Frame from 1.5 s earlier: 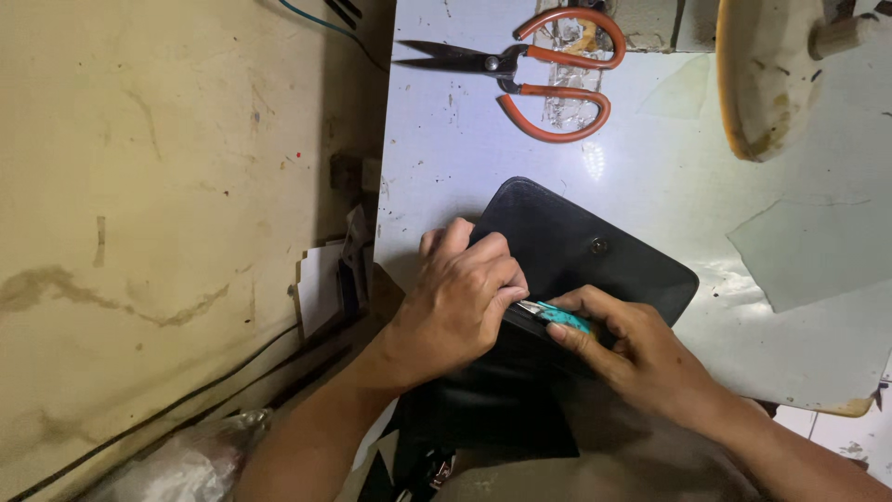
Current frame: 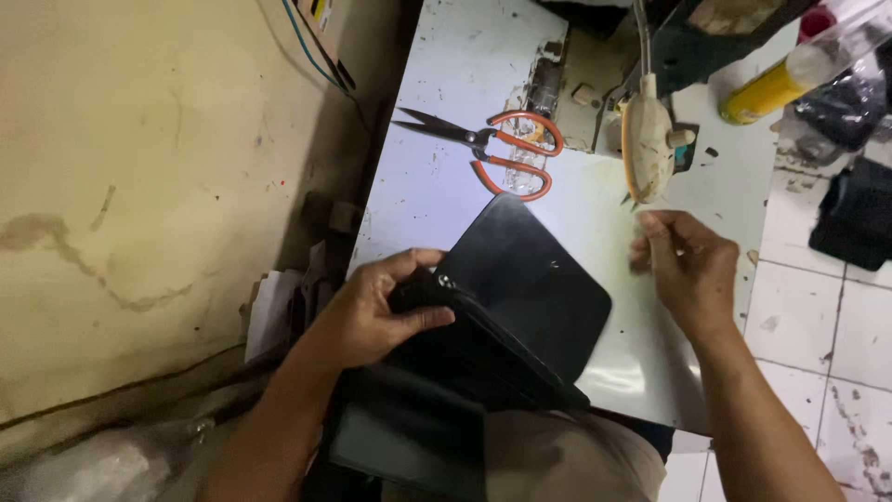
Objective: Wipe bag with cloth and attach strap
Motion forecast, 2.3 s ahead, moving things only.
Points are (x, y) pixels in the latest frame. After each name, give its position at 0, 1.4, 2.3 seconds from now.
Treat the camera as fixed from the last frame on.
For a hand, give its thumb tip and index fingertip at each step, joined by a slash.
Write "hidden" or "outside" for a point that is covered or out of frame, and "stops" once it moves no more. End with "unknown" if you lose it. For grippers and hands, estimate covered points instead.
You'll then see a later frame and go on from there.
black leather bag: (471, 337) (496, 300) (493, 283)
teal thread snips: (644, 223) (665, 168) (665, 168)
left hand: (452, 309)/(451, 255) (486, 286)/(432, 222) (621, 479)/(607, 448)
right hand: (647, 216)/(637, 223) (668, 215)/(595, 188) (678, 193)/(609, 179)

